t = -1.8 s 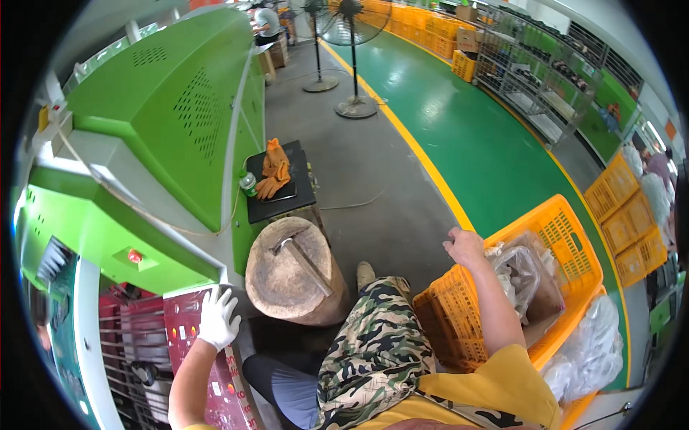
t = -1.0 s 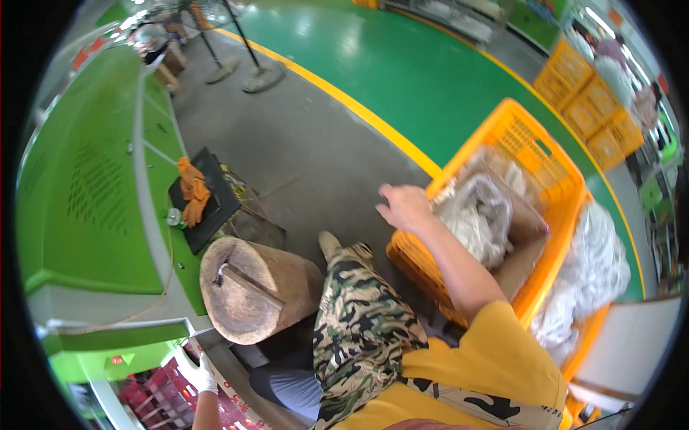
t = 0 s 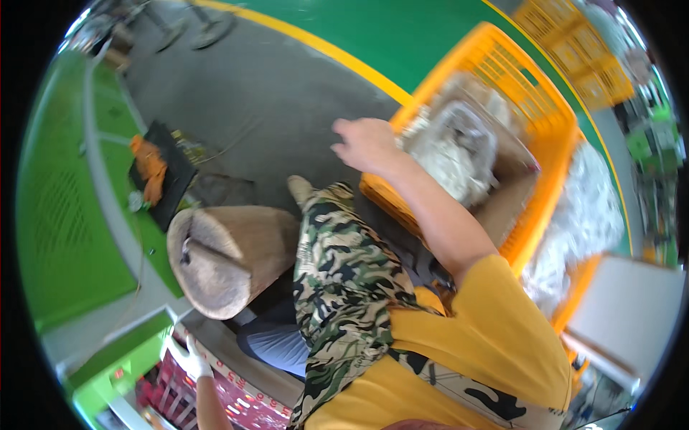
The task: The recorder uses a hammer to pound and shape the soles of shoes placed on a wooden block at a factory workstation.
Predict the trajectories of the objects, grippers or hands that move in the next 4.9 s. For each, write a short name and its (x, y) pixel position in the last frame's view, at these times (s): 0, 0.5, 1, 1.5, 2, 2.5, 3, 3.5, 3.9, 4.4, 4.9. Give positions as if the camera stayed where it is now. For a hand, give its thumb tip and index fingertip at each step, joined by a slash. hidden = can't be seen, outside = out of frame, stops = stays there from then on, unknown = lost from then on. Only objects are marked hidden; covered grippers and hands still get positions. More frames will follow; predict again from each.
left hand: (188, 336)/(168, 332) (196, 332)/(174, 330) (196, 330)/(172, 327) (196, 330)/(172, 326) (196, 328)/(174, 327) (195, 326)/(173, 327) (195, 329)/(173, 328) (195, 328)/(174, 324) (197, 330)/(173, 325) stops
right hand: (341, 147)/(346, 132) (352, 142)/(354, 128) (356, 139)/(357, 124) (358, 135)/(360, 120) (354, 140)/(357, 125) stops

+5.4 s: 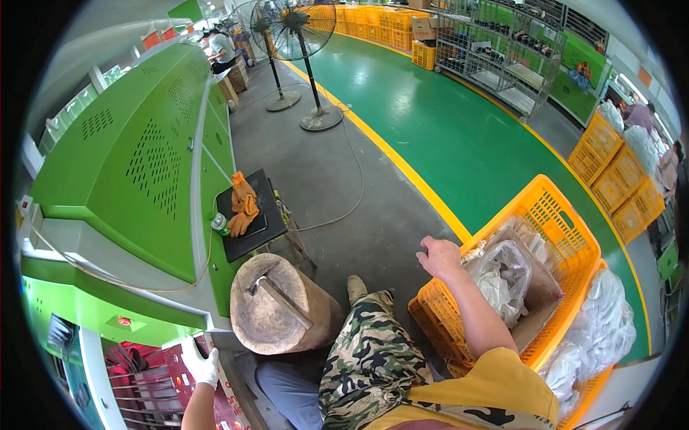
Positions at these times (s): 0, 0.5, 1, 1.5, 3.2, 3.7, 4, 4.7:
right hand: (421, 255)/(425, 246) (425, 253)/(428, 243) (435, 245)/(436, 236) (435, 243)/(436, 235) (425, 253)/(430, 245) (426, 253)/(430, 245) unknown

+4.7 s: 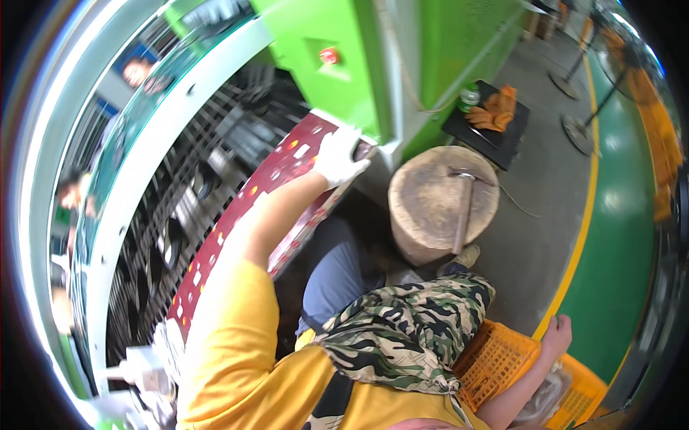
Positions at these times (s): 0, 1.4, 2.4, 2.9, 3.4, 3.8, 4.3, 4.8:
hammer with wooden handle: (465, 206) (453, 202) (441, 242) (441, 242) (434, 225) (457, 224) stops
black shoe with white underside: (252, 92) (252, 92) (252, 92) (252, 92) (252, 92) (252, 92) (250, 112) (247, 125)
left hand: (367, 162)/(358, 131) (370, 156)/(358, 127) (364, 160)/(355, 134) (367, 157)/(360, 134) (372, 157)/(363, 134) (356, 137)/(347, 122) (259, 99)/(261, 101) (251, 131)/(255, 128)
right hand: (555, 317)/(561, 315) (451, 238)/(469, 227) (455, 288)/(459, 278) outside (426, 267)/(435, 243) (445, 262)/(463, 239) (450, 259)/(471, 231) (445, 257)/(469, 232)

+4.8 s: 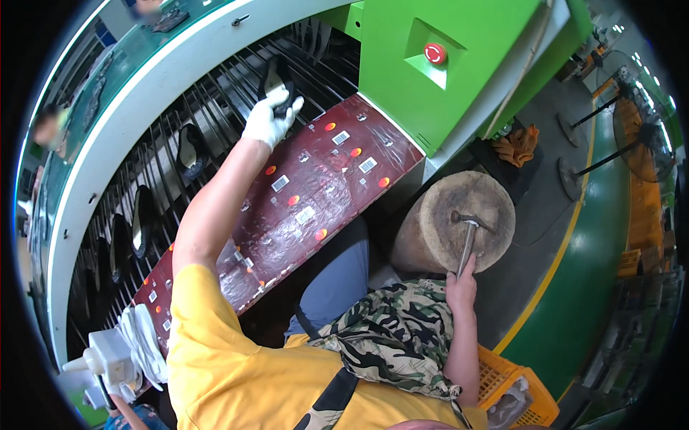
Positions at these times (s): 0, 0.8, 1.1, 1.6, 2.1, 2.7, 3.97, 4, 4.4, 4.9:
hammer with wooden handle: (468, 243) (476, 277) (478, 279) (569, 215) (570, 198) (552, 212) (584, 230) (602, 235) (552, 213) (532, 215)
black shoe with white underside: (279, 84) (487, 251) (512, 236) (518, 233) (510, 222) (507, 199) (430, 292) stops
left hand: (283, 93)/(285, 89) (441, 209)/(444, 193) (514, 195)/(509, 171) (518, 203)/(526, 187) (518, 199)/(520, 182) (496, 202)/(500, 162) (432, 271)/(434, 277) stops
right hand: (449, 275)/(475, 257) (458, 295)/(458, 294) (460, 296)/(464, 287) (558, 262)/(574, 244) (558, 258)/(576, 235) (540, 255)/(552, 238) (563, 264)/(567, 262) (582, 256)/(586, 256) (540, 263)/(546, 263) (528, 269)/(531, 264)

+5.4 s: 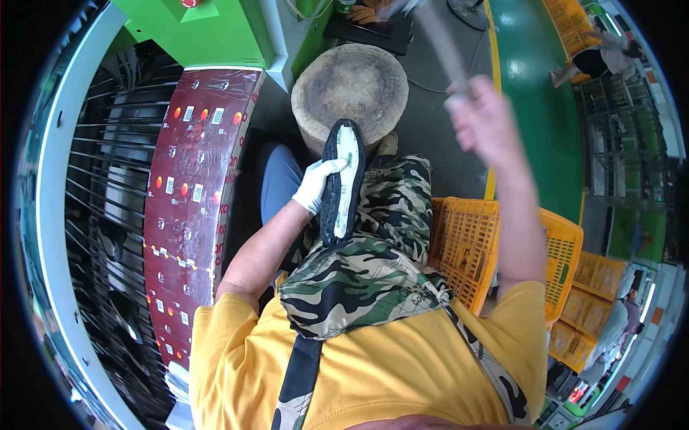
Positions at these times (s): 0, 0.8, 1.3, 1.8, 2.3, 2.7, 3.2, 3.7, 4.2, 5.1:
hammer with wooden handle: (442, 45) (504, 87) (402, 115) (382, 111) (426, 76) (393, 109) (385, 103) (390, 95) (398, 95) (377, 115)
black shoe with white underside: (343, 183) (343, 182) (318, 123) (318, 107) (328, 136) (334, 145) (329, 143) (323, 139) (324, 138) (325, 122)
left hand: (341, 163)/(348, 166) (341, 163)/(348, 165) (306, 108)/(307, 96) (263, 114)/(286, 96) (294, 170)/(303, 147) (319, 190)/(320, 174) (317, 191)/(318, 179) (312, 186)/(313, 174) (308, 174)/(310, 164) (313, 164)/(316, 151)
right hand: (449, 99)/(452, 97) (458, 112)/(462, 111) (399, 153)/(408, 156) (387, 150)/(400, 147) (423, 130)/(428, 135) (413, 143)/(425, 141) (396, 149)/(411, 148) (394, 140)/(407, 138) (401, 143)/(415, 143) (388, 154)/(403, 154)

